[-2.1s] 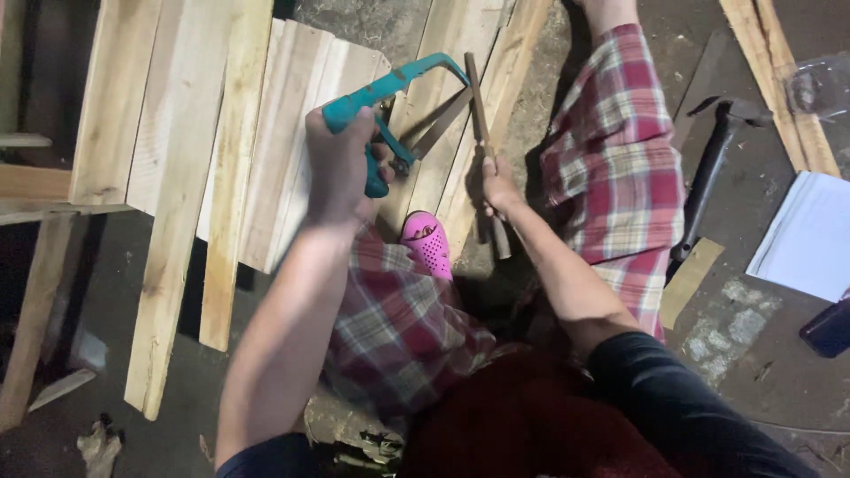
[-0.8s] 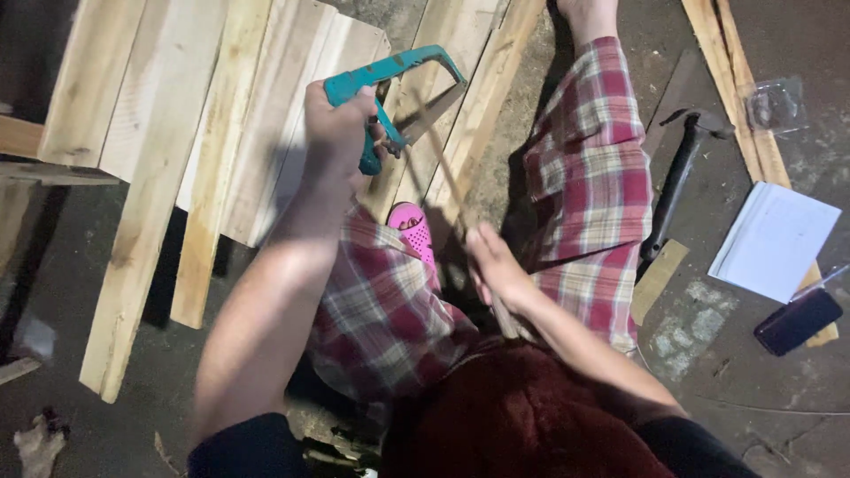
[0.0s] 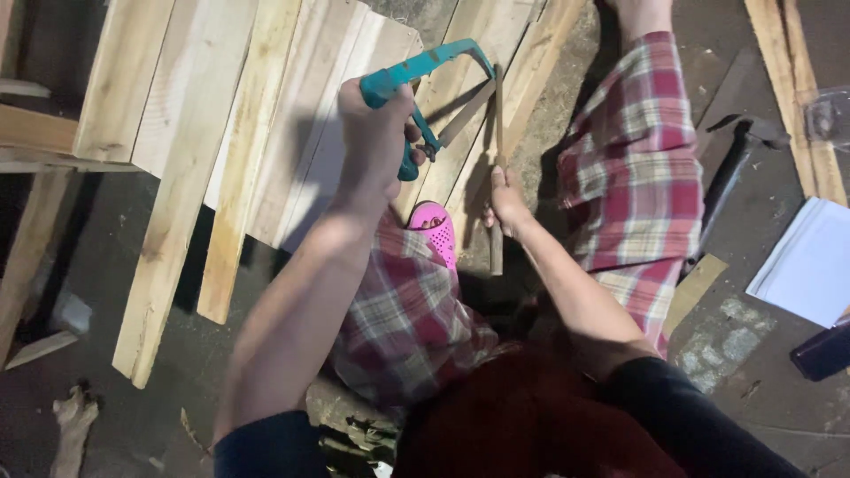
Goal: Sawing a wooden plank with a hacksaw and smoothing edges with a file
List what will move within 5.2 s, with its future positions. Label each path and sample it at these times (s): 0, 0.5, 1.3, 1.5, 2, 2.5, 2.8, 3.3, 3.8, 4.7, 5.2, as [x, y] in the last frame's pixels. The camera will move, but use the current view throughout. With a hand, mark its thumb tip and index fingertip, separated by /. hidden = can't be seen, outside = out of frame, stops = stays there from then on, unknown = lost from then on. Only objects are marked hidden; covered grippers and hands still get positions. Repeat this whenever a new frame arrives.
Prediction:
teal hacksaw: [417, 68] [406, 77] [417, 79] [409, 72] [397, 74] [402, 84] [398, 78] [409, 83] [405, 83] [544, 160] [496, 167]
long flat metal file: [501, 162] [491, 205] [489, 224] [489, 207] [506, 152] [477, 212] [498, 154] [497, 207] [490, 194] [550, 199] [554, 211]
left hand: [403, 87]/[389, 86] [393, 95]/[387, 95] [413, 88]/[396, 90] [404, 87]/[388, 88] [395, 89]/[379, 88] [394, 103]/[376, 91] [394, 100]/[378, 88] [398, 97]/[391, 96] [396, 105]/[387, 102] [479, 185]/[522, 172] [420, 187]/[444, 148]
right hand: [498, 171]/[495, 178] [495, 218]/[492, 231] [503, 261]/[502, 274] [496, 226]/[493, 239] [505, 167]/[502, 177] [487, 243]/[487, 258] [500, 164]/[497, 178] [497, 200]/[490, 217] [489, 206]/[484, 218] [552, 198]/[536, 211] [550, 217]/[543, 228]

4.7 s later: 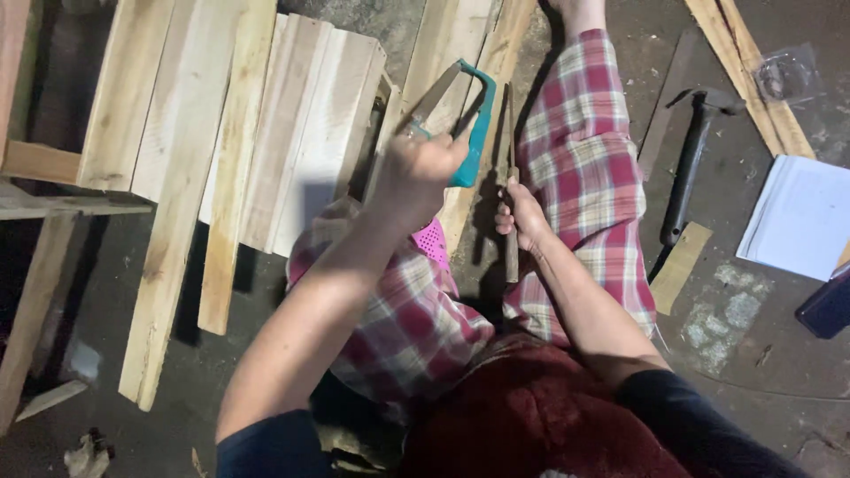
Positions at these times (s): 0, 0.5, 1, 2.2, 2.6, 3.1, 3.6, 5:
teal hacksaw: [479, 130] [442, 144] [440, 134] [441, 166] [455, 145] [458, 134] [470, 140] [461, 128]
long flat metal file: [511, 179] [516, 187] [513, 197] [525, 211] [483, 195] [507, 151] [470, 179] [495, 167]
left hand: [431, 163]/[463, 143] [382, 172]/[395, 135] [383, 125]/[371, 80] [392, 73]/[391, 78] [381, 36]/[388, 69] [380, 34]/[384, 62] [396, 44]/[390, 62] [407, 39]/[398, 55]
right hand: [513, 177]/[503, 192] [513, 193]/[510, 206] [509, 205]/[508, 215] [522, 218]/[515, 225] [496, 231]/[488, 251] [508, 162]/[502, 175] [486, 205]/[475, 212] [495, 182]/[493, 195]

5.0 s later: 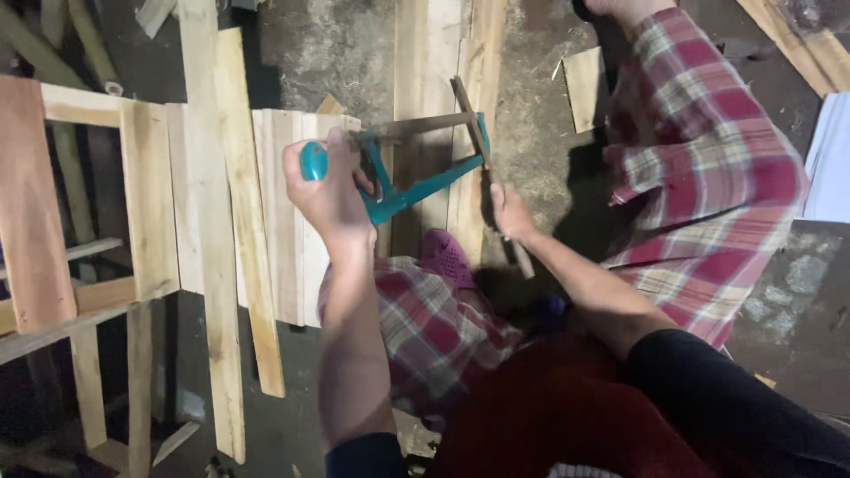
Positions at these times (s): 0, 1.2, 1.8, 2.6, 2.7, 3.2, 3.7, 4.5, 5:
teal hacksaw: [412, 195] [400, 187] [397, 205] [386, 205] [386, 214] [384, 207] [379, 212] [372, 204] [379, 217]
long flat metal file: [490, 170] [445, 180] [456, 222] [463, 173] [461, 208] [462, 193] [453, 197] [466, 156] [424, 221]
left hand: [330, 133]/[326, 151] [319, 133]/[317, 147] [322, 142]/[317, 159] [320, 142]/[315, 153] [317, 148]/[310, 160] [307, 148]/[304, 167] [301, 150]/[299, 165] [298, 145]/[299, 154] [301, 157]/[293, 169]
right hand: [492, 187]/[497, 196] [454, 191]/[448, 173] [461, 244]/[454, 214] [462, 171]/[459, 156] [458, 203]/[451, 186] [460, 192]/[458, 178] [446, 197]/[443, 181] [467, 161]/[462, 154] [444, 251]/[437, 224]

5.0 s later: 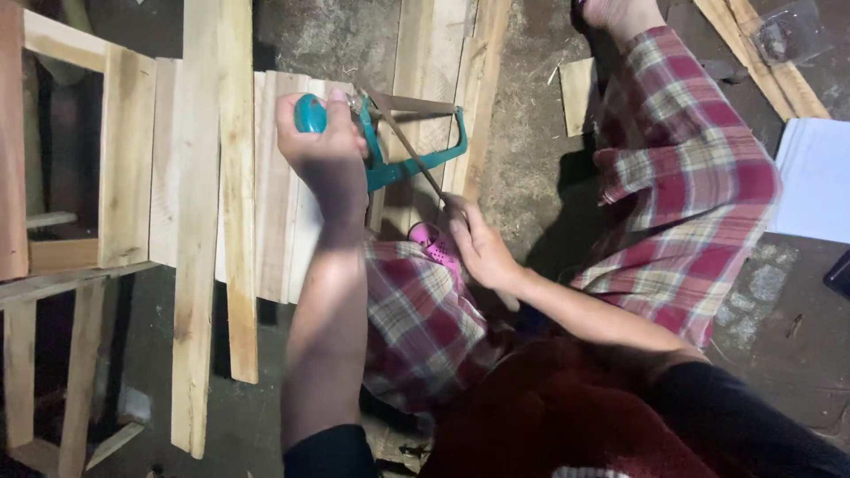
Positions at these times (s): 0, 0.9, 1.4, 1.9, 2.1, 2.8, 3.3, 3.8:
teal hacksaw: [404, 167] [402, 170] [396, 159] [399, 169] [397, 170] [389, 166] [378, 169] [369, 169]
long flat metal file: [436, 190] [462, 200] [480, 165] [456, 202] [450, 200] [474, 162] [452, 170] [467, 151]
left hand: [333, 93]/[324, 104] [335, 95]/[326, 102] [329, 87]/[329, 98] [331, 95]/[322, 106] [329, 97]/[321, 108] [323, 97]/[313, 111] [318, 101]/[307, 105] [317, 95]/[310, 102]
right hand: [453, 220]/[448, 195] [473, 225]/[465, 199] [478, 175]/[476, 165] [467, 223]/[459, 196] [465, 228]/[459, 202] [470, 168]/[465, 157] [454, 191]/[451, 164] [461, 154]/[455, 134]

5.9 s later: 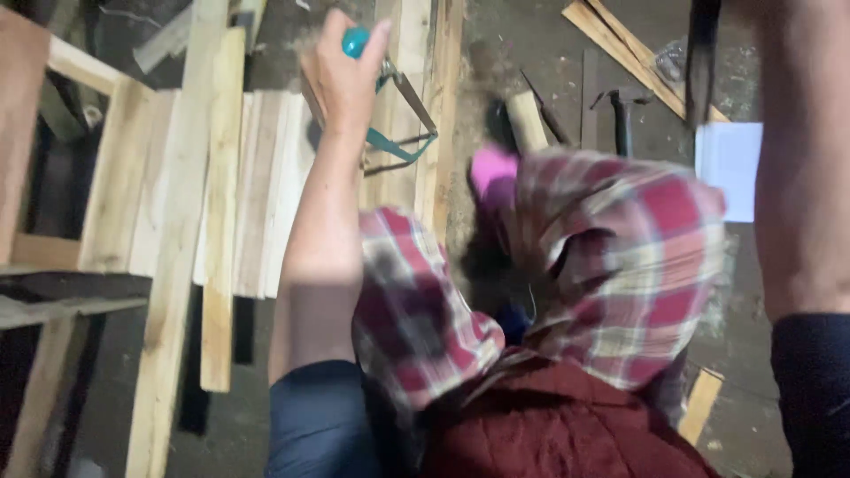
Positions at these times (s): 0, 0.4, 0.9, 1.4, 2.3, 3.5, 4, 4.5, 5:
teal hacksaw: [385, 143] [416, 86] [392, 56] [412, 50] [401, 48] [398, 49] [400, 44] [398, 48] [395, 56]
long flat metal file: hidden [479, 128] [474, 126] [499, 99] [479, 100] [502, 120] [496, 104] [536, 116] [489, 112]
left hand: [385, 31]/[355, 49] [430, 94]/[408, 93] [442, 103]/[445, 92] [463, 98]/[459, 89] [449, 91]/[450, 83] [447, 90]/[450, 83] [447, 82]/[449, 75] [448, 88]/[446, 82] [447, 93]/[447, 87]

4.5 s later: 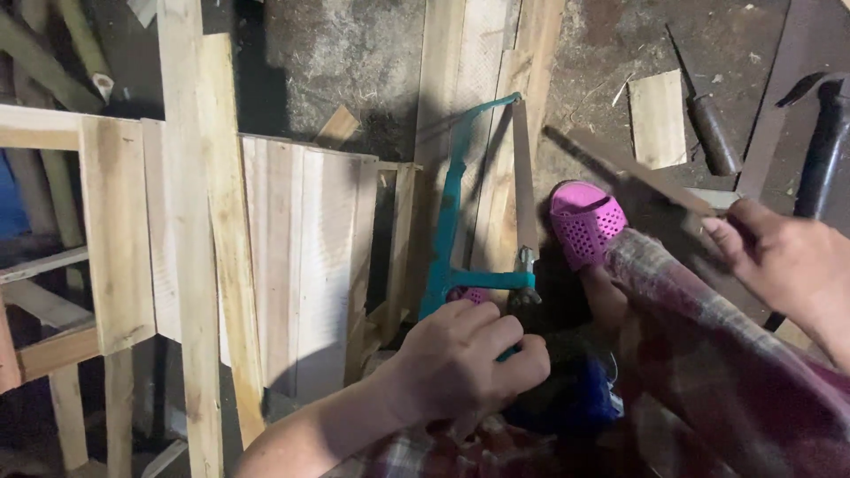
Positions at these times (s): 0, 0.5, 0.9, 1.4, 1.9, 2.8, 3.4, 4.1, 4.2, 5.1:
teal hacksaw: [448, 219] [445, 213] [449, 213] [448, 213] [445, 218] [443, 229] [456, 236] [525, 242] [528, 237] [481, 221]
long flat metal file: [691, 203] [607, 179] [604, 168] [606, 170] [597, 205] [581, 193] [604, 143] [569, 169] [556, 180] [554, 223]
left hand: [526, 337]/[524, 345] [525, 332]/[525, 341] [524, 327]/[525, 342] [525, 339]/[526, 345] [520, 338]/[523, 345] [519, 355]/[523, 360] [526, 361]/[525, 356] [427, 163]/[399, 188] [416, 157]/[395, 185] [322, 210]/[318, 232]
right hand: [706, 230]/[733, 230] [627, 191]/[640, 191] [617, 178]/[628, 183] [624, 179]/[634, 195] [614, 210]/[621, 219] [597, 202]/[601, 202] [605, 148]/[610, 156] [604, 215]/[584, 186] [595, 231]/[587, 207] [586, 250]/[555, 224]

